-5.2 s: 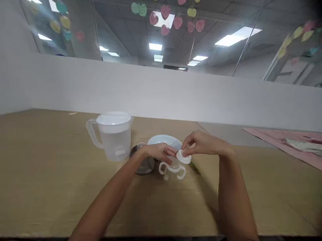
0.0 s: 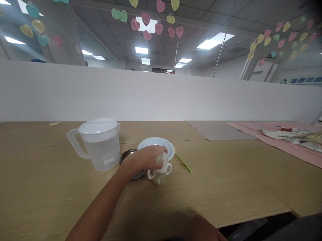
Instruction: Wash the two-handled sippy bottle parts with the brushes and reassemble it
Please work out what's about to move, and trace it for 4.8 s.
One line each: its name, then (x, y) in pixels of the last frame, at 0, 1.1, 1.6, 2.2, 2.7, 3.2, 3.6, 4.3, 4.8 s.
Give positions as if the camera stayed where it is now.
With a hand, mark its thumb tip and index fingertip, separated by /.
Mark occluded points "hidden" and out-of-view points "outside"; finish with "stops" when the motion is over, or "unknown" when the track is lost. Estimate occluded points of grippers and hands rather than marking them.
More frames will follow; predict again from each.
clear dome cap: (162, 159) (161, 158) (161, 157) (161, 159) (160, 156) (173, 138) hidden hidden hidden
left hand: (161, 165)/(168, 156) (162, 169)/(166, 155) (161, 170)/(166, 156) (157, 175)/(163, 161) (158, 176)/(158, 166) (157, 175)/(157, 166) (156, 175)/(156, 167) (153, 176)/(157, 166) (154, 177)/(156, 168)

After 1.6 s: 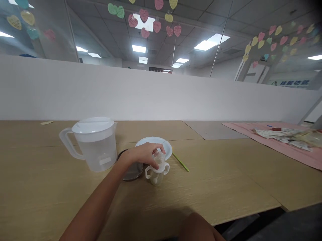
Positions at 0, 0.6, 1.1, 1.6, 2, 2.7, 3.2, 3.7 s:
clear dome cap: (158, 157) (159, 159) (158, 156) (171, 138) hidden hidden hidden hidden
left hand: (158, 170)/(164, 156) (154, 175)/(160, 162) (155, 176)/(155, 166) (154, 176)/(154, 166) (153, 175)/(154, 167) (150, 177)/(154, 166) (151, 177)/(153, 169) (150, 177)/(156, 166)

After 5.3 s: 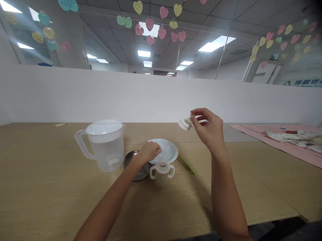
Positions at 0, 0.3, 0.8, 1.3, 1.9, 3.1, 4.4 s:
clear plastic pitcher: (107, 145) (107, 145) (107, 145) (107, 145) (107, 145) (110, 143) (128, 130)
white screw collar: (185, 125) (173, 133) (163, 131) (160, 130) (153, 153) stops
silicone nipple: (189, 120) (176, 128) (166, 127) (164, 127) (170, 148) hidden hidden
left hand: (162, 151)/(161, 154) (168, 148)/(167, 138) (169, 135)/(167, 125) (165, 135)/(165, 126) (153, 156)/(152, 151) (94, 122)/(96, 126) (142, 122)/(139, 112)
right hand: (193, 118)/(190, 113) (176, 125)/(174, 121) (166, 126)/(165, 130) (164, 125)/(163, 127) (171, 148)/(171, 146) (194, 154)/(191, 152) (193, 153)/(190, 152)

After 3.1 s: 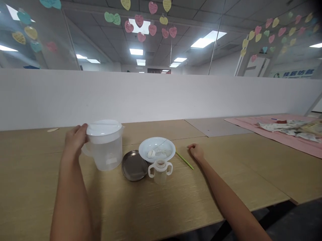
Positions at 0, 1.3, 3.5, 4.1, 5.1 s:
clear plastic pitcher: (106, 145) (123, 130) (103, 147) stops
yellow sponge brush with green handle: (184, 159) (184, 159) (184, 160) (179, 143) (169, 138)
left hand: (88, 125)/(90, 128) (137, 121)/(133, 111) (76, 113)/(80, 114) (161, 151)/(164, 151) (159, 133)/(161, 139)
right hand: (192, 149)/(189, 148) (191, 149)/(188, 148) (178, 156)/(182, 158) (181, 147)/(181, 151) (174, 145)/(172, 142)

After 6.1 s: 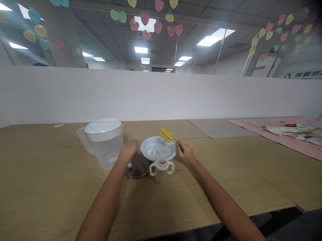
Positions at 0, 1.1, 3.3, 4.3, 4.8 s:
white screw collar: (151, 153) (151, 153) (160, 148) (163, 137) (164, 135)
clear dome cap: hidden (161, 138) (134, 155) hidden hidden

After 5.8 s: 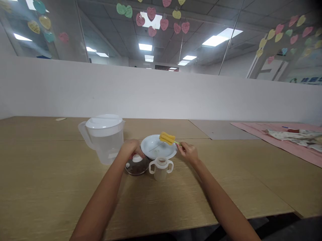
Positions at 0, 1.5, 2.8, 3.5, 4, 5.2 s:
white screw collar: (137, 158) (160, 152) (160, 152) (162, 139) (160, 131) (138, 158)
silicone nipple: hidden (154, 133) (141, 163) (141, 163) (141, 163) hidden
left hand: (144, 158)/(139, 153) (158, 138)/(158, 124) (145, 154)/(143, 151) (161, 141)/(162, 143) (161, 130)/(162, 132) (145, 161)/(142, 154)

